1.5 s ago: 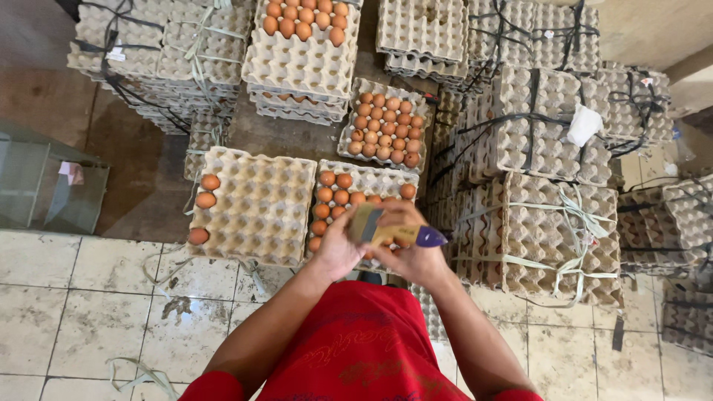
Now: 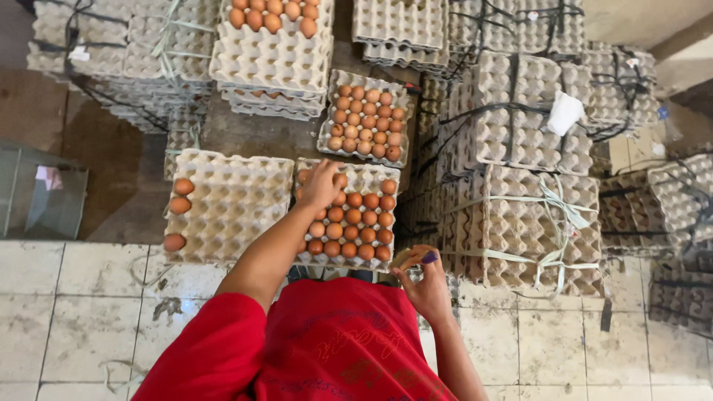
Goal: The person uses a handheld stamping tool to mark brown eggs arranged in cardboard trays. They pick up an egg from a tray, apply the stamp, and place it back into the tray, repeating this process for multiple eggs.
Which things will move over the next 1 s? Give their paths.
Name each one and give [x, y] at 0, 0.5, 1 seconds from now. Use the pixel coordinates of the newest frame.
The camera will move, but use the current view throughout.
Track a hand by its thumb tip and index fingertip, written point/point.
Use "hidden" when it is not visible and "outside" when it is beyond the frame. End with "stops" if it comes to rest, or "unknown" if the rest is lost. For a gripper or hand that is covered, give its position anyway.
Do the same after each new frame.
wooden brush-like stamping tool with purple tip: [414, 258] [385, 259] [371, 272]
left hand: [341, 179]/[343, 166] [190, 189]/[171, 181] [187, 189]/[169, 182]
right hand: [394, 270]/[407, 270] [369, 270]/[382, 260] [355, 285]/[363, 268]

